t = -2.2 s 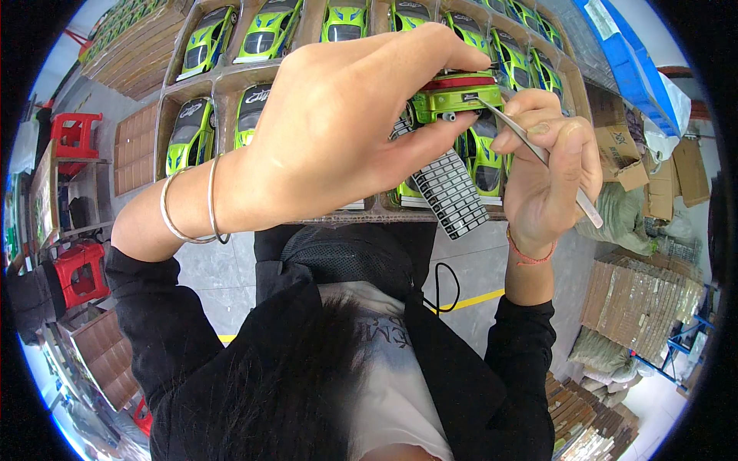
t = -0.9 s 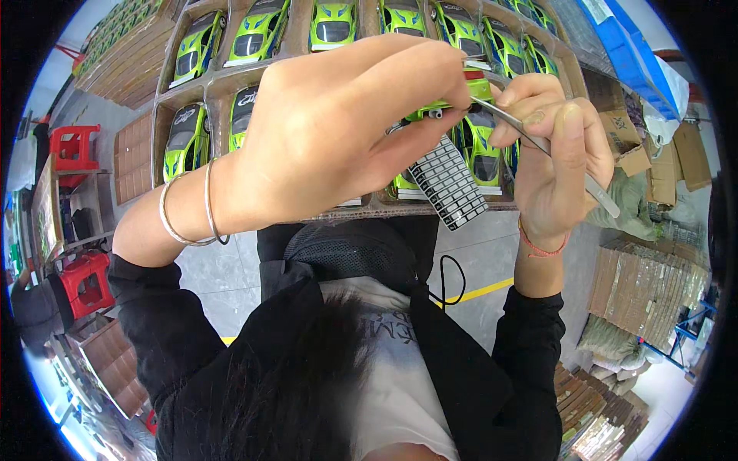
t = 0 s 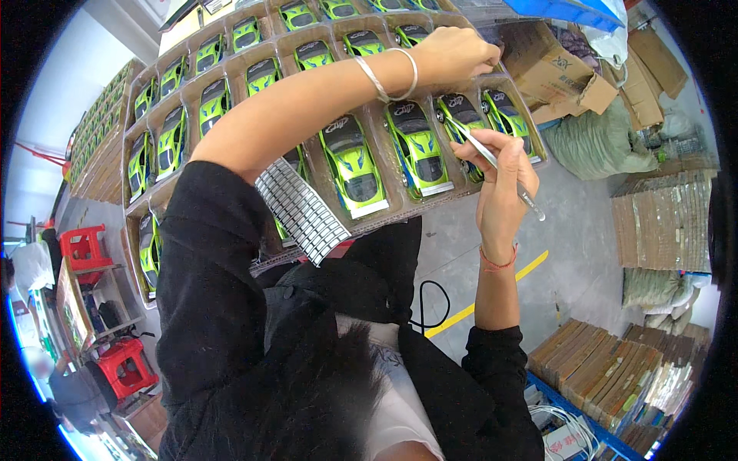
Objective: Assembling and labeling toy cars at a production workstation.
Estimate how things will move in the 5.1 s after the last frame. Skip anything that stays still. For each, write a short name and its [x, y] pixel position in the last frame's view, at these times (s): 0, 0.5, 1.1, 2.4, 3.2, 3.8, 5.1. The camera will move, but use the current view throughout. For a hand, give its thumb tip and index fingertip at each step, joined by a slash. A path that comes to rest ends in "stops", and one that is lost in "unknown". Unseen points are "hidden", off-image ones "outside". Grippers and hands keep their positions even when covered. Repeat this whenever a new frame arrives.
metal tweezers: [496, 164] [486, 157] [340, 228] [320, 139] [308, 134] [302, 145] [303, 148]
green toy car: [433, 41] [462, 47] stops
green toy car: [412, 36] [370, 43] [277, 76] [244, 125] [249, 105] [269, 140] [277, 135]
left hand: [489, 71]/[494, 58] [462, 44]/[457, 40] [187, 32]/outside [201, 126]/[195, 95] [225, 130]/[205, 74] [239, 168]/[229, 121] [241, 172]/[229, 155]
right hand: [515, 142]/[473, 135] [515, 131]/[462, 127] [325, 267]/[307, 215] [283, 124]/[292, 154] [308, 96]/[297, 129] [310, 95]/[293, 138] [303, 98]/[289, 139]

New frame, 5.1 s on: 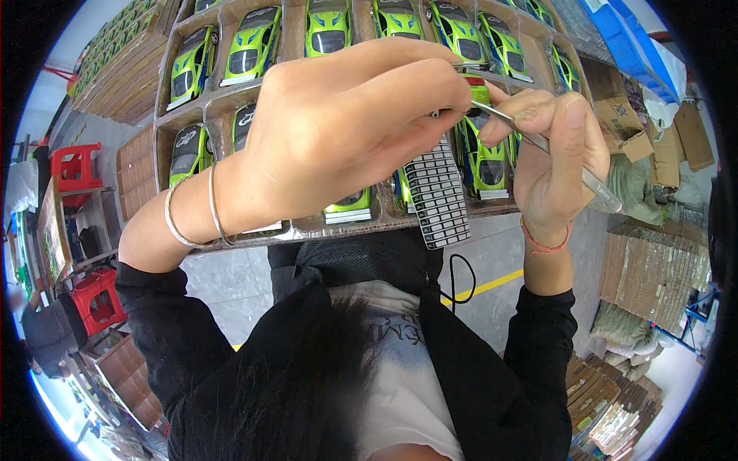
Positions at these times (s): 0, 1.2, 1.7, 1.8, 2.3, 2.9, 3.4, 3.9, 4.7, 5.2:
metal tweezers: [549, 145] [592, 190] [505, 191] [488, 220] [482, 201] [487, 116] [558, 147] [548, 146] [548, 139] [628, 184]
sheet of small stickers: [436, 187] [436, 187] [432, 173] [422, 168] [430, 162] [431, 164] [430, 172] stops
green toy car: [464, 95] [540, 63] stops
green toy car: [504, 47] hidden hidden hidden [423, 60] [418, 46] [444, 104] [450, 100] [461, 93] [539, 69]
left hand: [425, 118]/[445, 95] [526, 75]/[530, 73] [521, 13]/outside outside [441, 56]/outside [434, 58]/outside [435, 122]/[464, 60] unknown
right hand: [586, 113]/[518, 120] [626, 184]/[584, 166] [442, 183]/[434, 151] [426, 201]/[428, 160] [436, 190]/[449, 153] [457, 76]/[432, 109] [618, 124]/[553, 133] [599, 113]/[533, 125] [597, 101]/[532, 120] [662, 205]/[639, 170]

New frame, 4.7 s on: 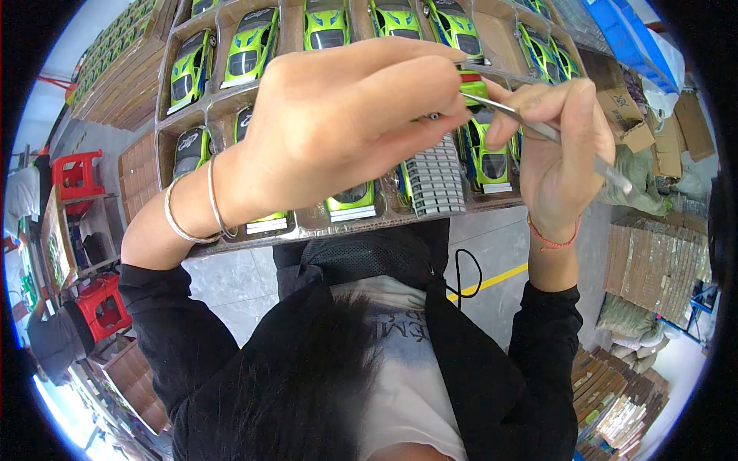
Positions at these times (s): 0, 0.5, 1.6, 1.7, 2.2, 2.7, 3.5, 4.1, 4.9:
metal tweezers: [551, 134] [631, 177] [493, 139] [500, 137] [491, 125] [527, 139] [553, 141] [562, 150] [561, 174]
green toy car: [464, 90] [532, 61] [506, 44] stops
green toy car: [454, 28] [454, 28] [441, 36] [438, 37] [411, 72] [415, 61] [440, 102] [446, 109] [470, 39]
left hand: [429, 120]/[440, 94] [572, 68]/[583, 53] outside outside [428, 48]/[440, 6] [442, 76]/[458, 5] [428, 119]/[476, 61] [416, 132]/[442, 104] [453, 47]/[473, 35]
right hand: [598, 94]/[535, 115] [665, 197]/[641, 162] [473, 96]/[437, 125] [485, 97]/[450, 125] [476, 78]/[445, 113] [542, 98]/[489, 119] [615, 107]/[546, 124] [608, 108]/[540, 130] [592, 145]/[542, 151]

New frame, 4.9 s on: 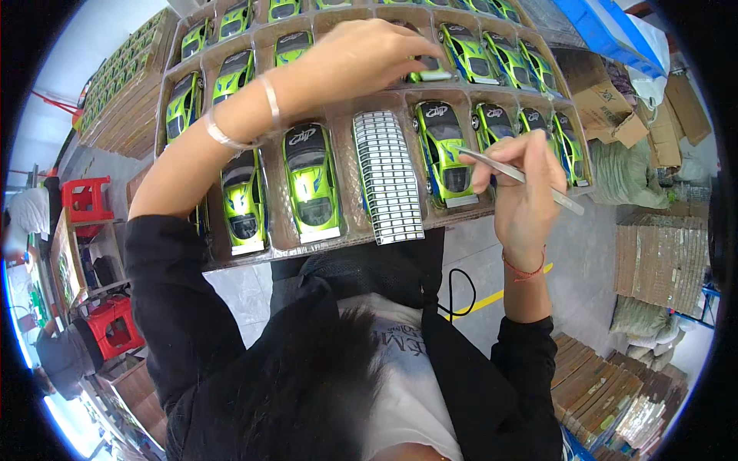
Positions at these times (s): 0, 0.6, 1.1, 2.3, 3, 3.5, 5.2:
metal tweezers: [521, 176] [450, 151] [447, 142] [485, 146] [484, 147] [483, 126] [447, 136]
green toy car: [353, 55] [359, 47] [321, 90] [347, 120] [352, 120] [368, 119] [324, 89]
green toy car: [293, 50] [293, 50] [293, 50] [293, 50] [293, 50] [293, 50] [349, 56]
left hand: [412, 67]/[430, 52] [364, 53]/[381, 31] [331, 57]/[351, 1] [370, 143]/[391, 78] [375, 144]/[384, 93] [361, 146]/[363, 126] [340, 33]/outside
right hand: [551, 141]/[499, 156] [428, 110]/[404, 147] [421, 101]/[401, 136] [547, 103]/[472, 130] [536, 96]/[467, 132] [527, 66]/[476, 116] [422, 97]/[403, 131]

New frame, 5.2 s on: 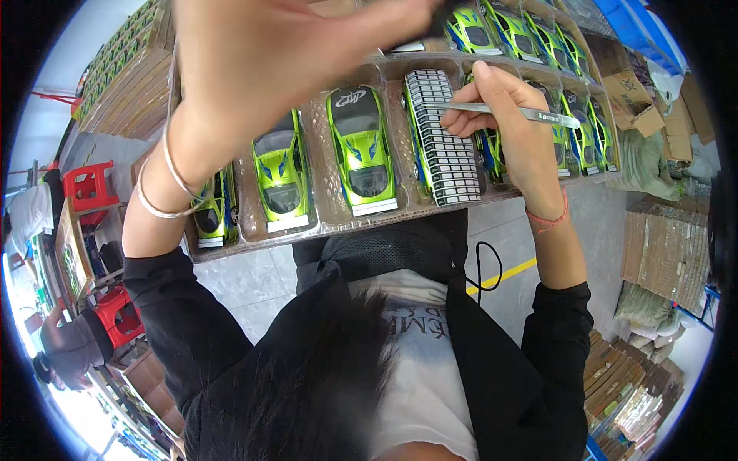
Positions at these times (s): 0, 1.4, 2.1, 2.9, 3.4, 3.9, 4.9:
metal tweezers: [503, 111] [526, 104] [555, 119] [559, 121] [559, 118] [557, 117] [536, 108]
green toy car: [447, 12] [422, 37] [446, 77] [446, 77] [445, 76] [445, 76] [333, 4]
left hand: outside [444, 55]/outside [434, 96]/[473, 40] [434, 99]/[445, 66] [442, 96]/[443, 55] [441, 96]/[445, 57] [342, 19]/outside
right hand: [481, 68]/[455, 102] [545, 61]/[488, 96] [599, 85]/[538, 102] [595, 85]/[534, 102] [593, 83]/[534, 100] [592, 82]/[534, 100] [553, 59]/[492, 82]

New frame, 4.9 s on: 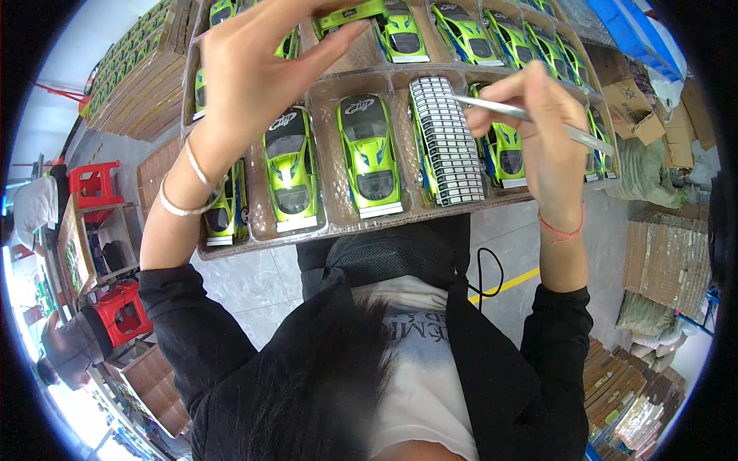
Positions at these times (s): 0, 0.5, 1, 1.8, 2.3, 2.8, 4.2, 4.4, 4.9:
metal tweezers: [535, 118] [500, 125] [497, 109] [507, 117] [507, 116] [543, 133] [558, 136] [565, 137] [567, 85]
green toy car: [348, 16] [333, 38] stops
green toy car: [285, 44] [285, 44] [256, 35] [431, 45] [430, 52] [443, 78] [455, 98] [457, 101] [405, 52]
left hand: [357, 30]/outside [247, 91]/[278, 67] [251, 32]/[266, 15] [491, 60]/outside [479, 68]/outside [442, 96]/[462, 40] [447, 122]/[471, 69] [444, 120]/[463, 88] [373, 80]/[393, 39]
right hand: [551, 72]/[494, 94] [484, 84]/[454, 118] [479, 68]/[458, 108] [484, 77]/[461, 110] [479, 78]/[459, 112] [547, 89]/[504, 114] [603, 98]/[548, 126] [603, 97]/[551, 123] [620, 83]/[563, 84]

